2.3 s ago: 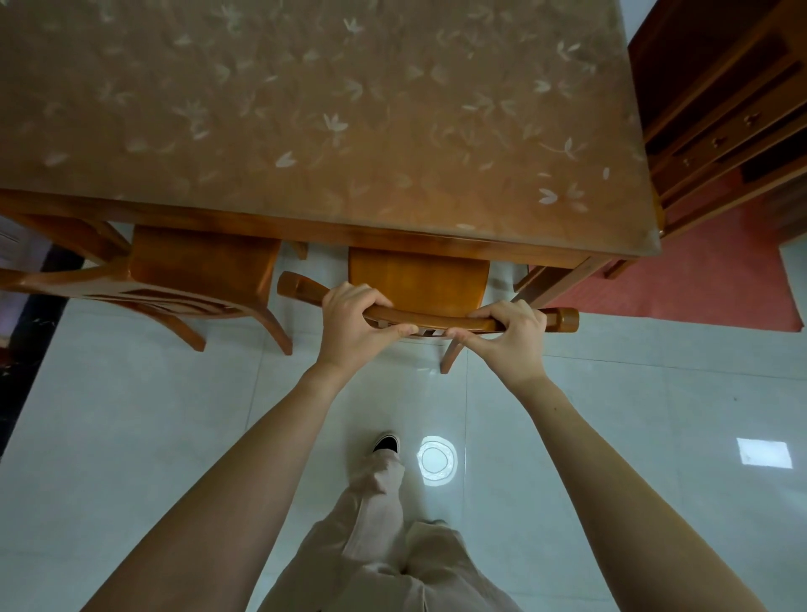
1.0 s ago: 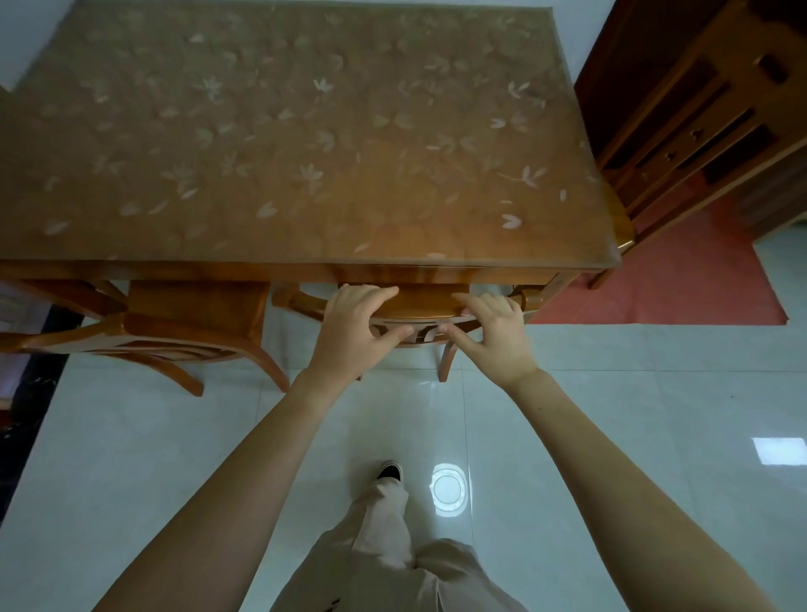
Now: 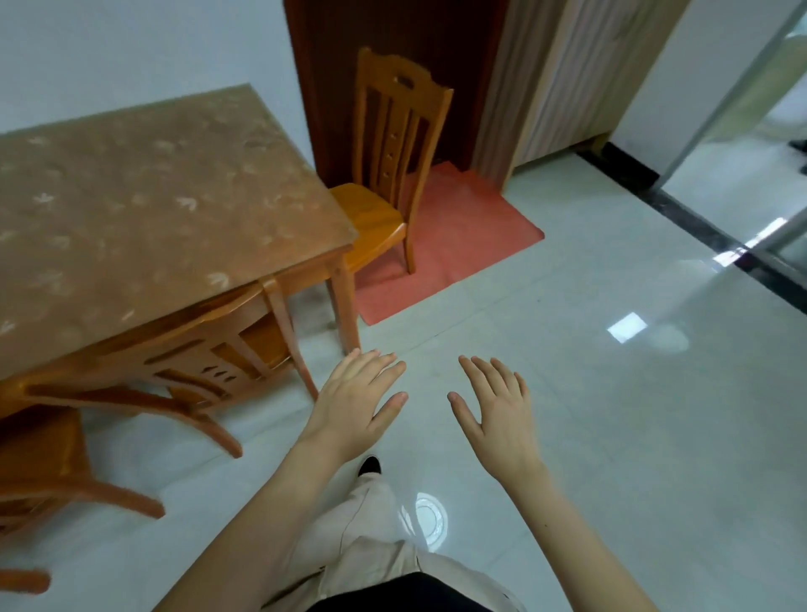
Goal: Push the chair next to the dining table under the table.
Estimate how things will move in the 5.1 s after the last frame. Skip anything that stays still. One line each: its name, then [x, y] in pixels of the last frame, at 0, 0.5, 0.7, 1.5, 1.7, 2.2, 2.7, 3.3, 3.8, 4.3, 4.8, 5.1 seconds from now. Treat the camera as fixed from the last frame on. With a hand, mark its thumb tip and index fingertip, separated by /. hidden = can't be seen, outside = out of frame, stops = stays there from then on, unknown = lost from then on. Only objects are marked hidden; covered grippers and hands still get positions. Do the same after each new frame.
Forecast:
wooden slat-back chair: [382, 183] [382, 183] [382, 183] [382, 183] [382, 183] [382, 183] [382, 183] [379, 164] [374, 166] [378, 163] [375, 162] [366, 161]
left hand: [401, 389]/[401, 367] [467, 240]/[467, 234] [487, 181]/[490, 175] [502, 78]/[493, 81] [475, 70]/[466, 72] [420, 35]/[408, 39] [414, 31]/[399, 38] [419, 63]/[409, 77] [413, 62]/[414, 79] [421, 59]/[422, 75] [420, 60]/[420, 77] [412, 62]/[410, 77]
right hand: [456, 390]/[464, 361] [511, 246]/[522, 237] [527, 187]/[537, 182] [525, 85]/[520, 81] [494, 71]/[487, 72] [433, 24]/[421, 28] [409, 28]/[393, 30] [409, 59]/[394, 72] [403, 56]/[392, 68] [412, 55]/[399, 66] [411, 56]/[398, 66] [405, 56]/[392, 66]

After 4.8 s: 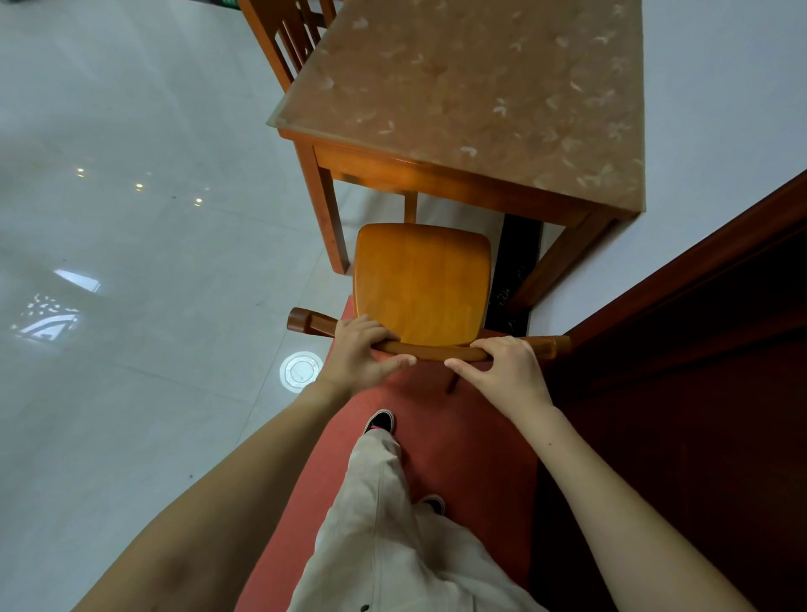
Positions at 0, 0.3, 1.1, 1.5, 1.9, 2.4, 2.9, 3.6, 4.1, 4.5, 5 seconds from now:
wooden slat-back chair: [424, 319] [435, 312] [439, 302] [437, 306] [439, 306] [441, 301] [448, 293] [466, 283] stops
left hand: [416, 355]/[397, 344] [426, 339]/[410, 326] [415, 290]/[401, 281] [412, 290]/[397, 279] [413, 283]/[402, 273] [410, 260]/[399, 253] [424, 239]/[414, 236] [482, 224]/[466, 222] [500, 221]/[480, 220] [501, 213]/[483, 212] [500, 212]/[481, 211]
right hand: [450, 358]/[471, 350] [459, 348]/[480, 342] [446, 303]/[467, 305] [445, 302]/[464, 307] [446, 296]/[465, 302] [440, 277]/[460, 282] [453, 257]/[472, 264] [510, 237]/[524, 244] [529, 230]/[542, 236] [529, 224]/[542, 231] [527, 223]/[541, 230]

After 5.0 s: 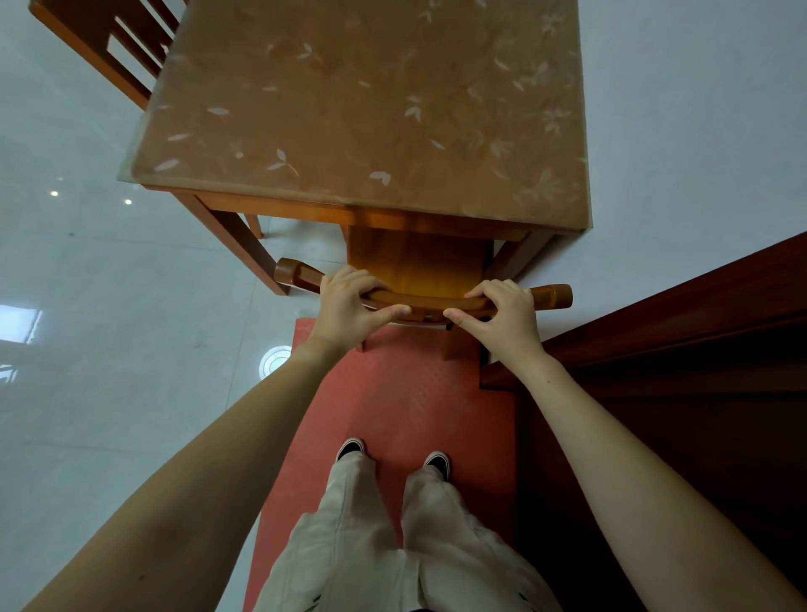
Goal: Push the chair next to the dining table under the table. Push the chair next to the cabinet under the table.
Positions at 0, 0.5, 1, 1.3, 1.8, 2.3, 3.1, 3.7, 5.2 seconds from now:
wooden slat-back chair: [419, 290] [430, 268] [430, 268] [430, 268] [430, 268] [430, 268] hidden hidden hidden
left hand: [410, 304]/[390, 293] [396, 309]/[387, 278] [286, 495]/[276, 446] outside/[123, 564] outside outside outside outside outside
right hand: [447, 307]/[467, 306] [447, 323]/[455, 292] [358, 474]/[360, 425] [222, 535]/[224, 478] outside outside outside outside outside

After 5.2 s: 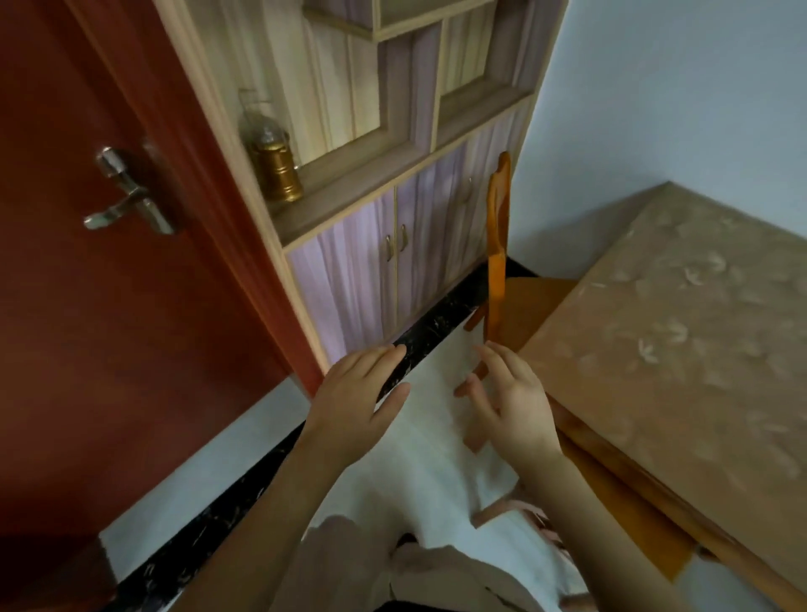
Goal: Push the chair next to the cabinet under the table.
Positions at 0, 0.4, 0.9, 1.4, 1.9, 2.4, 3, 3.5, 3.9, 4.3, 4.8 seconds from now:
wooden slat-back chair: [511, 290] [511, 290] [511, 290] [514, 237] [513, 246] [518, 241] [528, 235] [529, 240] [532, 233] [537, 229] [545, 227]
left hand: [405, 381]/[401, 350] [417, 264]/[426, 250] [467, 205]/[479, 197] [495, 187]/[496, 164] [492, 198]/[491, 176] [498, 192]/[501, 172] [515, 178]/[521, 159] [513, 187]/[515, 164] [521, 178]/[526, 156] [527, 170]/[534, 148] [541, 165]/[549, 144]
right hand: [472, 374]/[477, 348] [462, 278]/[477, 269] [494, 228]/[509, 225] [489, 214]/[502, 212] [483, 224]/[494, 223] [488, 211]/[498, 212] [501, 200]/[513, 200] [494, 218]/[508, 207] [498, 208]/[514, 203] [501, 197]/[517, 194] [514, 188]/[529, 186]

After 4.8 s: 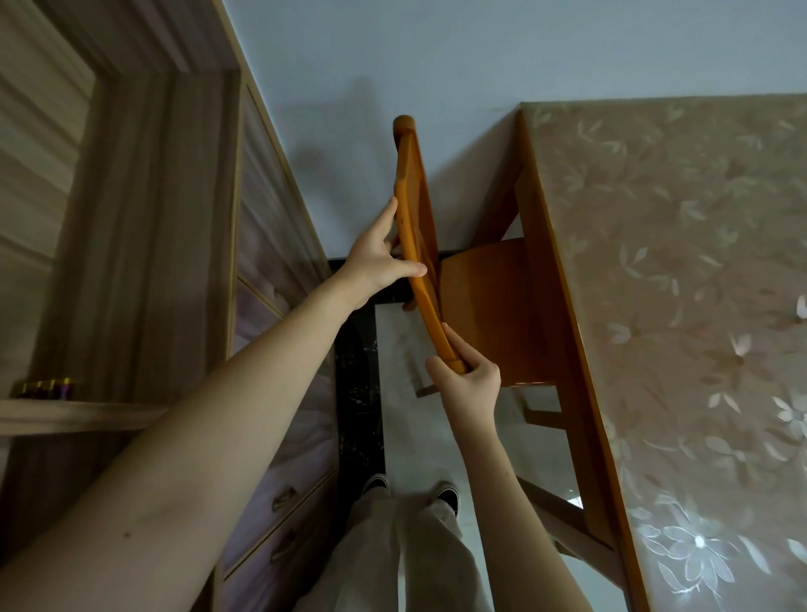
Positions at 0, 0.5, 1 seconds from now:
wooden slat-back chair: [460, 305] [473, 284] [487, 270]
left hand: [426, 271]/[392, 203] [455, 251]/[421, 185] [471, 237]/[438, 174]
right hand: [431, 364]/[442, 326] [461, 343]/[472, 308] [475, 324]/[485, 289]

